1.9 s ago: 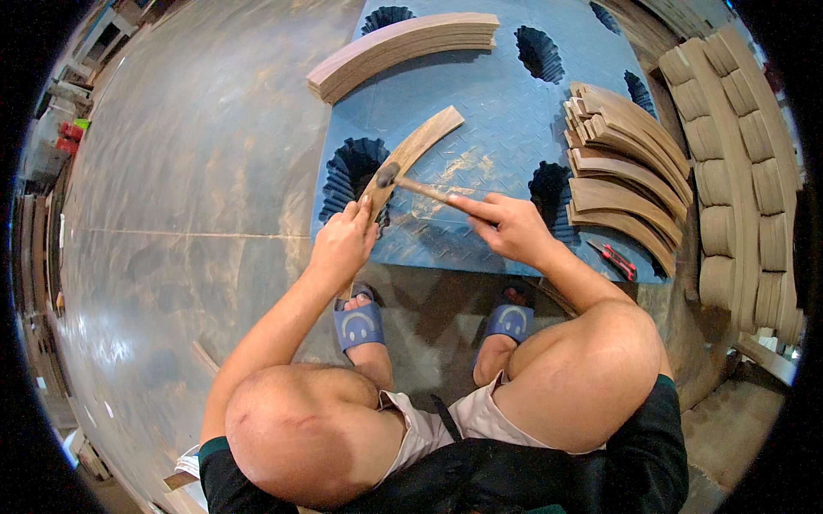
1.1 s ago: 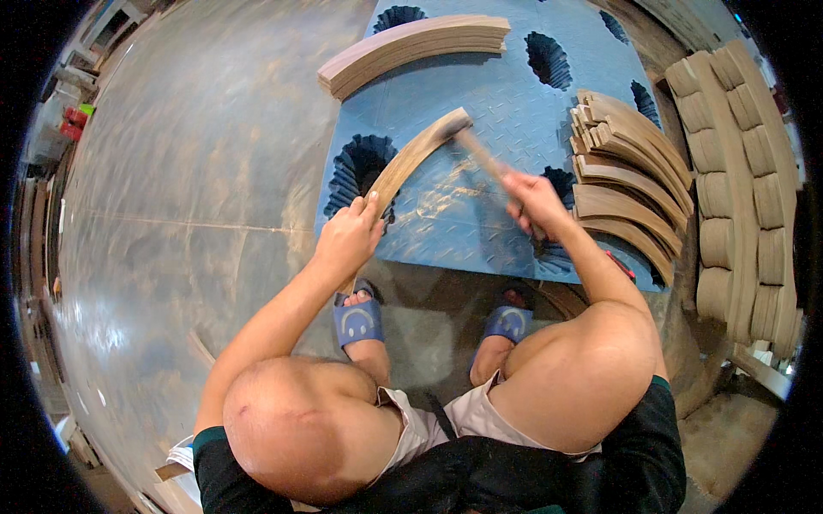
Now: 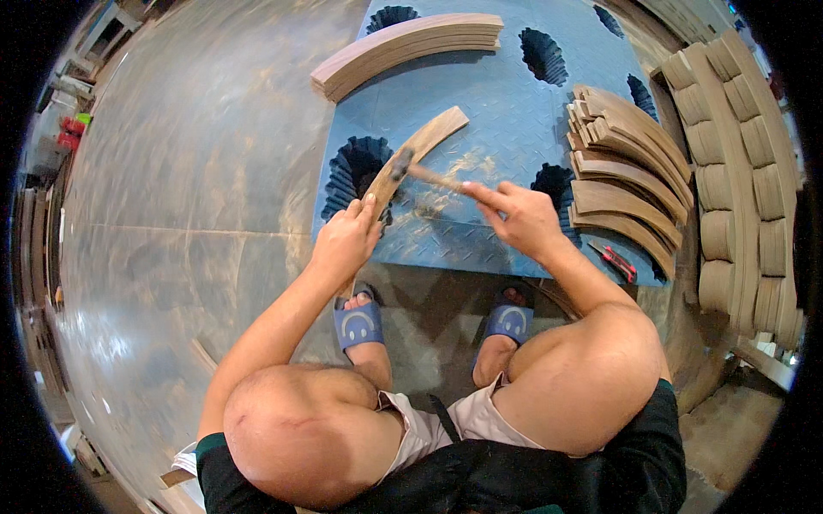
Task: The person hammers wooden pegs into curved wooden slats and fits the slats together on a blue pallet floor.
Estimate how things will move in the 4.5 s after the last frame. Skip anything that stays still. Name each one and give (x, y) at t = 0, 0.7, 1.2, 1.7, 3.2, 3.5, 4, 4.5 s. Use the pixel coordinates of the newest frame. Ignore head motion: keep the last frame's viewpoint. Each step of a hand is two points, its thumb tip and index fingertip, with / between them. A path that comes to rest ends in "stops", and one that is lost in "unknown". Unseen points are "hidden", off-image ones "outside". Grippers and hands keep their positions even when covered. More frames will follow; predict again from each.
hammer with wooden handle: (442, 181) (519, 66) (311, 218) (301, 252) (315, 244) (302, 257) (295, 267) (290, 286)
curved wooden slat: (387, 180) (267, 211) (277, 289) (275, 292) (274, 295) (271, 293) (279, 247) (282, 244)
left hand: (377, 227)/(370, 194) (278, 253)/(267, 231) (280, 306)/(281, 289) (262, 319)/(262, 302) (273, 341)/(247, 321) (264, 342)/(248, 327) (281, 295)/(258, 283) (279, 305)/(263, 297)
right hand: (483, 207)/(470, 182) (551, 108)/(540, 81) (347, 231)/(337, 214) (325, 274)/(312, 249) (341, 267)/(322, 244) (333, 275)/(310, 253) (330, 280)/(303, 263) (325, 293)/(295, 282)

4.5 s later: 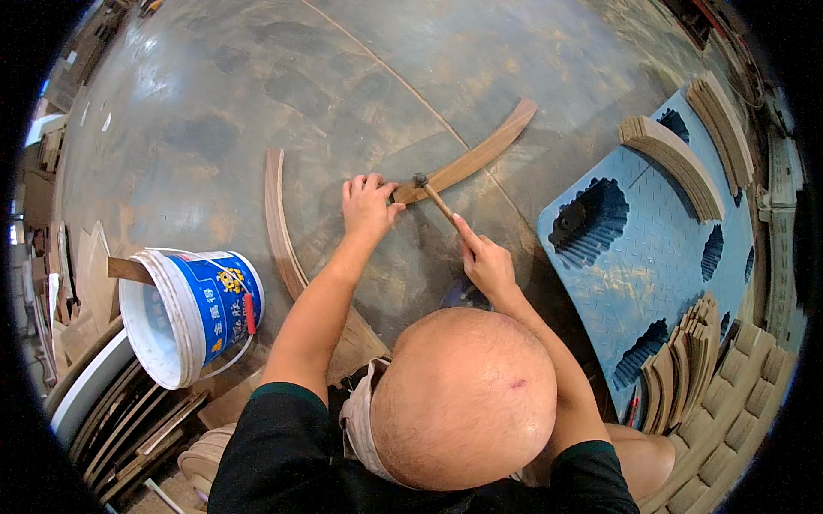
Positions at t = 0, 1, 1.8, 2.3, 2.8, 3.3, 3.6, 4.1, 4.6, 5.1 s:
hammer with wooden handle: (444, 209) (440, 204) (560, 139) (676, 252) (595, 309) (611, 313) (617, 317) (619, 318) (601, 319) (599, 332)
curved wooden slat: (460, 168) (469, 167) (442, 194) (470, 107) (695, 138) (681, 147) stops
left hand: (402, 208)/(393, 187) (397, 208)/(392, 188) (420, 174)/(447, 164) (446, 74)/(473, 62) (676, 130)/(666, 112) (667, 142)/(661, 125) (667, 140)/(662, 124) (668, 139)/(669, 120) (679, 342)/(687, 336) (672, 348)/(685, 352)
right hand: (463, 244)/(455, 213) (462, 245)/(453, 212) (568, 204)/(575, 159) (672, 305)/(684, 274) (591, 350)/(609, 326) (598, 352)/(618, 329) (601, 353)/(623, 331) (603, 355)/(625, 332) (583, 355)/(606, 331) (582, 357)/(606, 333)

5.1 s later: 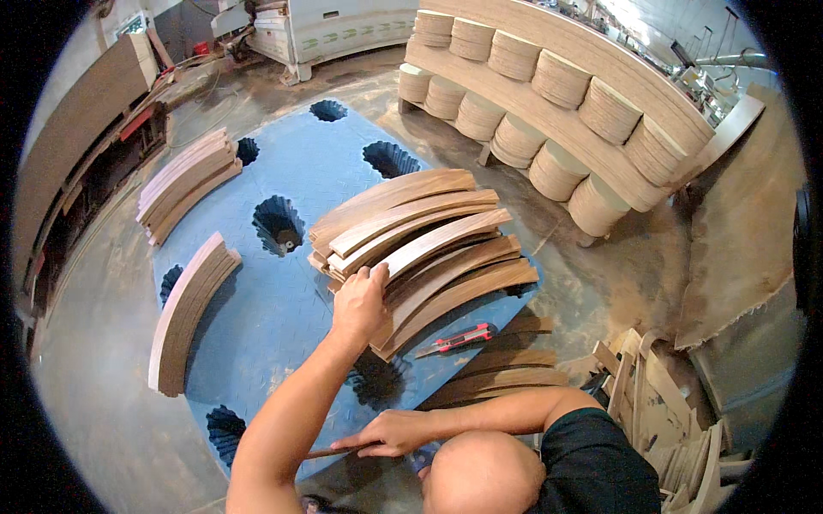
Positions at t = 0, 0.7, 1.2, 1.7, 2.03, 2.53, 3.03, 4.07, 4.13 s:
hammer with wooden handle: (328, 452) (372, 419) (338, 339) (354, 364) (346, 364) (332, 354) (316, 405) (328, 356) (329, 357)
curved wooden slat: (436, 239) (261, 366) (304, 417) (297, 422) (283, 426) stops
left hand: (373, 295)/(380, 266) (226, 448)/(229, 435) (257, 475)/(263, 464) (279, 491)/(258, 464) (260, 483)/(238, 448) (275, 483)/(257, 457) (273, 472)/(258, 452) stops
right hand: (362, 458)/(328, 445) (414, 430)/(398, 417) (369, 374)/(365, 355) (381, 388)/(377, 373) (374, 388)/(360, 360) (359, 369)/(346, 348) (353, 406)/(326, 388) (357, 363)/(346, 346) (354, 367)/(343, 351)

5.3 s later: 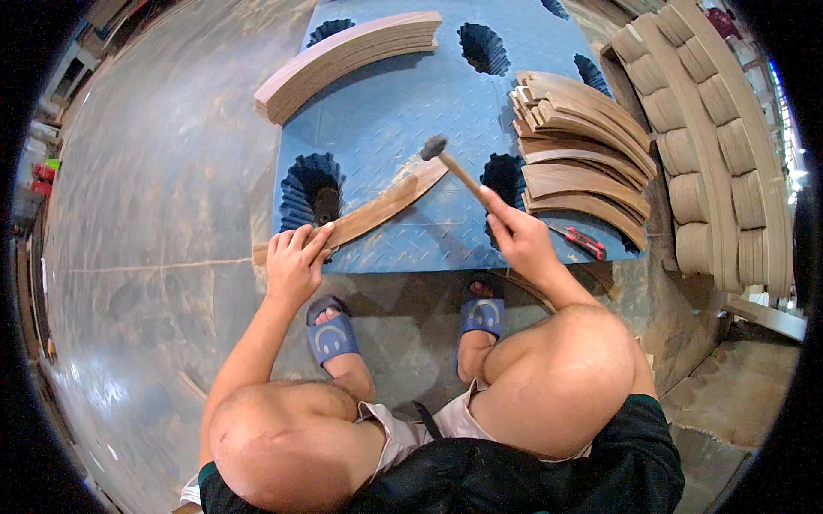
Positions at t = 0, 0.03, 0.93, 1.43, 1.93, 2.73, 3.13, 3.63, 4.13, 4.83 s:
hammer with wooden handle: (464, 177) (463, 182) (430, 213) (486, 169) (482, 163) (503, 149) (464, 172) (500, 147) (486, 162) (445, 194)
right hand: (490, 223)/(479, 193) (491, 226)/(477, 196) (479, 240)/(460, 215) (503, 192)/(496, 176) (493, 196)/(486, 180) (512, 187)/(513, 157) (486, 212)/(480, 178) (515, 195)/(512, 161) (501, 188)/(494, 172) (471, 221)/(461, 201)

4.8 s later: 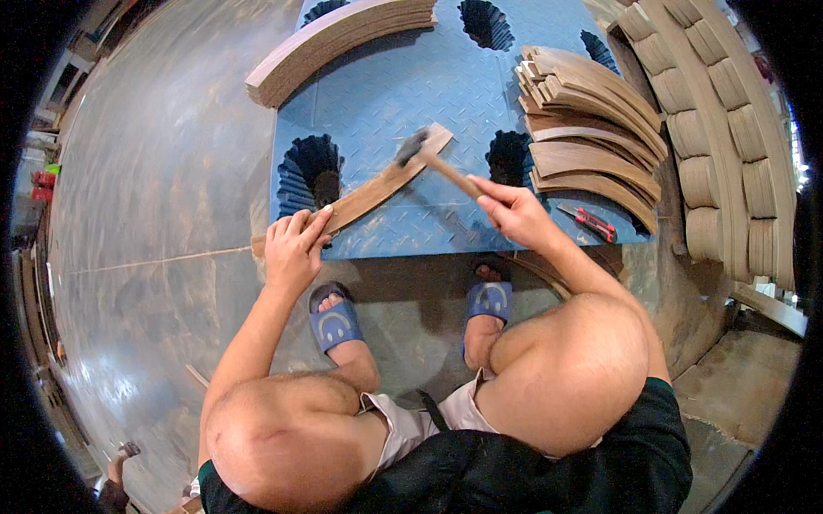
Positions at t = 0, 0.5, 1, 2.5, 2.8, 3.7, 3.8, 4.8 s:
hammer with wooden handle: (450, 173) (490, 146) (462, 166) (487, 125) (500, 125) (517, 112) (506, 128) (510, 168)
curved wooden slat: (363, 199) (369, 196) (363, 199) (366, 195) (368, 194) (363, 197) (352, 190) (307, 203)
left hand: (323, 237)/(329, 207) (329, 236)/(336, 204) (324, 238)/(330, 207) (329, 232)/(334, 201) (331, 235)/(336, 204) (328, 235)/(324, 195) (326, 230)/(309, 187) (357, 215)/(349, 196)
right hand: (478, 202)/(468, 181) (511, 187)/(500, 155) (486, 193)/(478, 177) (518, 170)/(504, 139) (522, 168)/(512, 139) (550, 163)/(541, 131) (548, 179)/(538, 147) (539, 214)/(534, 185)

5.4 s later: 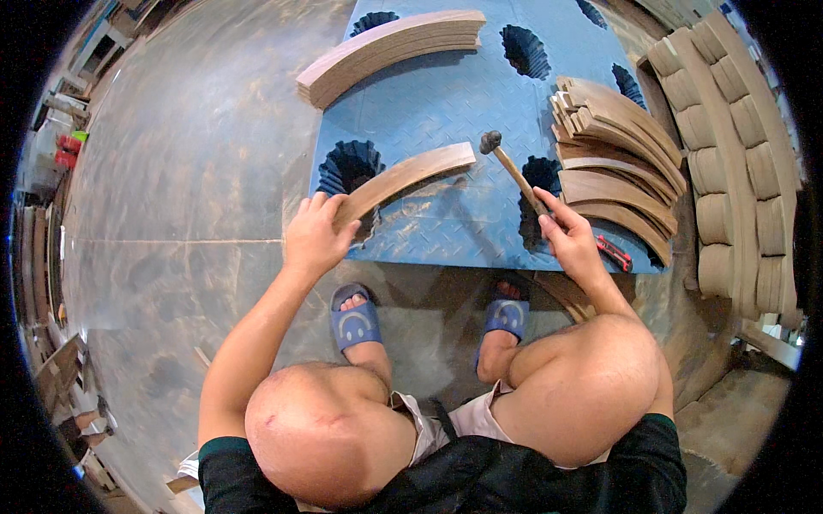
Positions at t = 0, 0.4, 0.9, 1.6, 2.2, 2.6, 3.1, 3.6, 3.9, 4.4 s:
hammer with wooden handle: (517, 176) (505, 170) (450, 190) (488, 162) (509, 160) (450, 203) (416, 231) (522, 167) (499, 169) (500, 166)
curved wooden slat: (373, 191) (389, 202) (392, 200) (384, 205) (385, 206) (381, 207) (382, 205) (391, 205) stops
left hand: (353, 224)/(344, 198) (382, 235)/(372, 198) (390, 229)/(378, 195) (375, 242)/(364, 212) (376, 241)/(363, 210) (375, 240)/(362, 209) (375, 240)/(362, 208) (383, 238)/(371, 207) stops
right hand: (540, 220)/(535, 192) (515, 205)/(515, 179) (487, 232)/(469, 201) (516, 205)/(503, 175) (527, 196)/(523, 170) (482, 226)/(468, 204) (466, 259)/(444, 234) (535, 207)/(529, 177) (515, 207)/(511, 182) (521, 192)/(512, 179)

